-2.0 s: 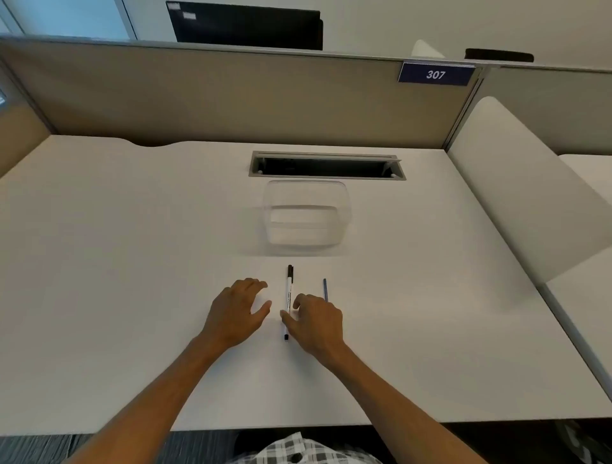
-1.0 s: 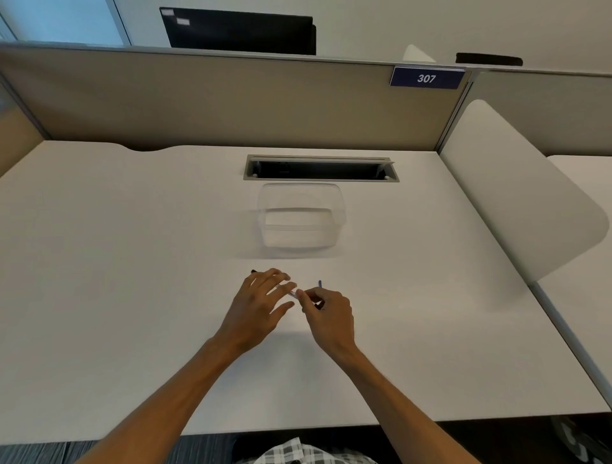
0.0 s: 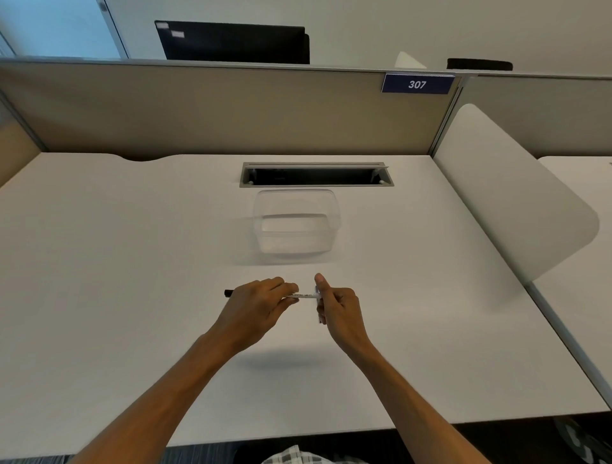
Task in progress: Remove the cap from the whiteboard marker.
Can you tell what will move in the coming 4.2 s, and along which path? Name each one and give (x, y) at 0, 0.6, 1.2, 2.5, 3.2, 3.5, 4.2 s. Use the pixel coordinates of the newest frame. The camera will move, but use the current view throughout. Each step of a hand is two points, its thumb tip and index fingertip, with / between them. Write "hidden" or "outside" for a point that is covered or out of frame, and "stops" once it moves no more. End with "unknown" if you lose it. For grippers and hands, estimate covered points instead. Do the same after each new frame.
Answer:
white marker barrel with black cap: (274, 295) (272, 296) (279, 292) (278, 281) (273, 277) (278, 281) (270, 266)
left hand: (294, 299)/(297, 290) (297, 294)/(295, 294) (298, 289)/(301, 301) (302, 278)/(304, 287) (304, 277)/(301, 285) (304, 279)/(301, 294) (302, 279)/(297, 268)
right hand: (317, 276)/(323, 316) (317, 270)/(330, 310) (317, 261)/(328, 299) (321, 252)/(328, 284) (325, 255)/(332, 291) (328, 254)/(329, 285) (326, 250)/(325, 287)

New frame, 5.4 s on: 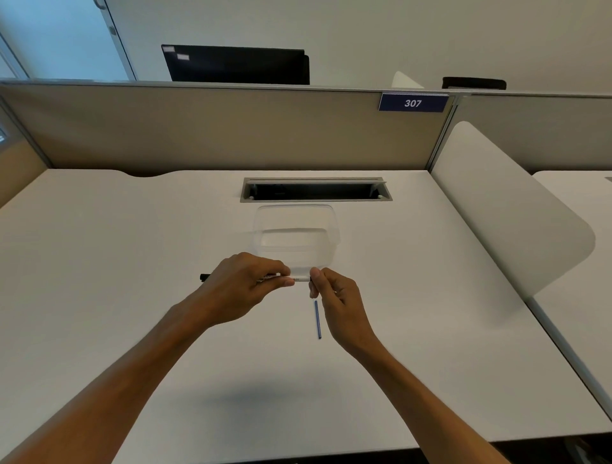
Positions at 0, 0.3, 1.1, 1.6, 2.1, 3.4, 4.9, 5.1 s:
right hand: (316, 268)/(313, 298) (314, 270)/(310, 289) (313, 269)/(310, 298) (314, 273)/(307, 276) (314, 267)/(317, 300) (311, 271)/(304, 279) (308, 270)/(305, 290) (309, 270)/(306, 289)

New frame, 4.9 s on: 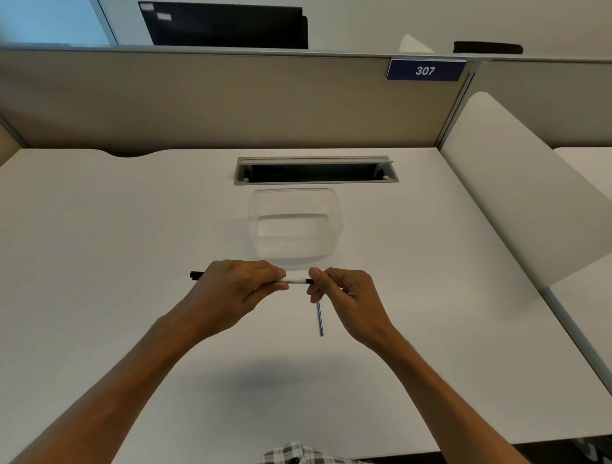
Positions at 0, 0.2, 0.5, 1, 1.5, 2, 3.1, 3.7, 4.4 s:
white marker barrel with black cap: (253, 278) (253, 278) (251, 275) (251, 276) (251, 275) (252, 272) (256, 278) (243, 267) (251, 263)
small black marker end cap: (310, 281) (310, 281) (310, 279) (310, 278) (309, 276) (310, 274) hidden (320, 275) (315, 265)
left hand: (283, 285)/(285, 280) (284, 284)/(286, 279) (283, 281)/(287, 274) (283, 282)/(288, 274) (284, 281)/(288, 274) (285, 279)/(289, 272) (292, 282)/(301, 283) (280, 269)/(289, 268) (279, 265)/(287, 260)
right hand: (310, 270)/(306, 292) (311, 270)/(307, 291) (308, 273)/(305, 276) (310, 271)/(306, 283) (314, 268)/(307, 288) (312, 267)/(307, 283) (305, 251)/(321, 290) (323, 244)/(343, 286) (323, 249)/(322, 265)

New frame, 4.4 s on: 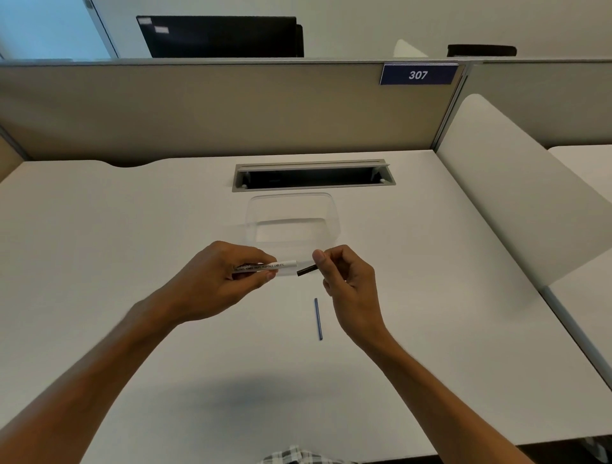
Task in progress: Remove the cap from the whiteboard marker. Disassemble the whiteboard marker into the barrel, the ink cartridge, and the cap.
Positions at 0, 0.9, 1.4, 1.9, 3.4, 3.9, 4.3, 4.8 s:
white marker barrel with black cap: (247, 269) (241, 280) (232, 279) (228, 276) (265, 294) (282, 277) (293, 282) (294, 284)
small black marker end cap: (310, 270) (310, 281) (299, 298) (293, 313) (289, 319) stops
left hand: (273, 270)/(282, 265) (265, 281)/(283, 264) (255, 282)/(273, 265) (248, 277)/(267, 264) (274, 274)/(280, 267) (266, 265)/(271, 264) (272, 282)/(279, 285) (249, 284)/(264, 289)
right hand: (317, 253)/(316, 269) (319, 284)/(319, 283) (305, 308)/(305, 304) (291, 324)/(296, 319) (285, 300)/(263, 299) (304, 292)/(293, 295) (302, 282)/(299, 282) (292, 284)/(291, 286)

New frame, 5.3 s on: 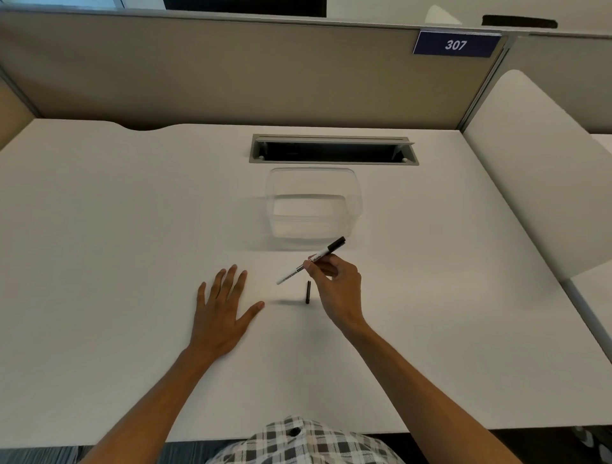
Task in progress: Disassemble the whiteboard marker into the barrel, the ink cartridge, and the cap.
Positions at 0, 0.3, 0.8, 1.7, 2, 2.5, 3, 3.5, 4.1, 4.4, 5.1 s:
white marker barrel with black cap: (311, 261) (295, 269) (286, 274) (292, 261) (306, 238) (312, 234) (285, 261) (283, 261) (253, 263) (250, 262) (249, 258)
blue ink cartridge: hidden hidden hidden (281, 294) (284, 281) (283, 281) (283, 281) (283, 281) (283, 281) (283, 281) (282, 255)
left hand: (258, 302)/(242, 273) (258, 303)/(241, 272) (258, 303)/(242, 271) (257, 303)/(241, 272) (257, 303)/(242, 273) (260, 296)/(245, 269) (276, 265)/(283, 238) (264, 269)/(263, 257) (250, 267)/(249, 261) (247, 266)/(246, 261) (247, 260)/(245, 261)
right hand: (308, 261)/(308, 264) (290, 274)/(292, 272) (285, 278)/(289, 279) (290, 262)/(295, 263) (302, 239)/(305, 241) (306, 237)/(307, 235) (283, 262)/(282, 259) (290, 261)/(291, 261) (304, 269)/(302, 257) (289, 283)/(284, 271) (294, 256)/(294, 253)

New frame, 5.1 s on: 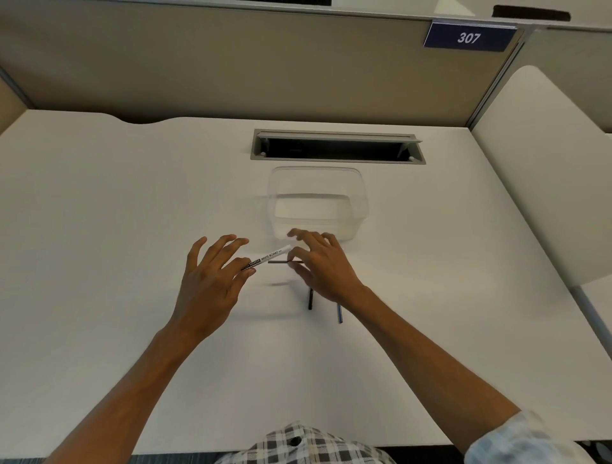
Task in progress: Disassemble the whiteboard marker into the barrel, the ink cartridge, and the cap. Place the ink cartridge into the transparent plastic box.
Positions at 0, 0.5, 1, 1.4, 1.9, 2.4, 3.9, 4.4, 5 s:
white marker barrel with black cap: (251, 265) (260, 254) (257, 264) (266, 275) (277, 292) (274, 299) (284, 300) (284, 296) (275, 281)
blue ink cartridge: (285, 262) (310, 201) (310, 207) stops
blue ink cartridge: (339, 313) (339, 313) (339, 313) (339, 313) (339, 302) (346, 295) (345, 295) (336, 286) hidden
left hand: (248, 268)/(246, 267) (257, 258)/(254, 257) (254, 267)/(251, 267) (263, 280)/(258, 277) (273, 298)/(269, 292) (271, 305)/(267, 298) (280, 305)/(276, 296) (278, 302)/(275, 297) (272, 284)/(269, 282)
right hand: (296, 261)/(297, 258) (317, 204)/(318, 201) (326, 216)/(328, 212) (341, 283)/(344, 280) (342, 303)/(342, 303) (349, 300)/(347, 295) (350, 291)/(346, 282) (338, 284)/(345, 282) (324, 291)/(320, 283)

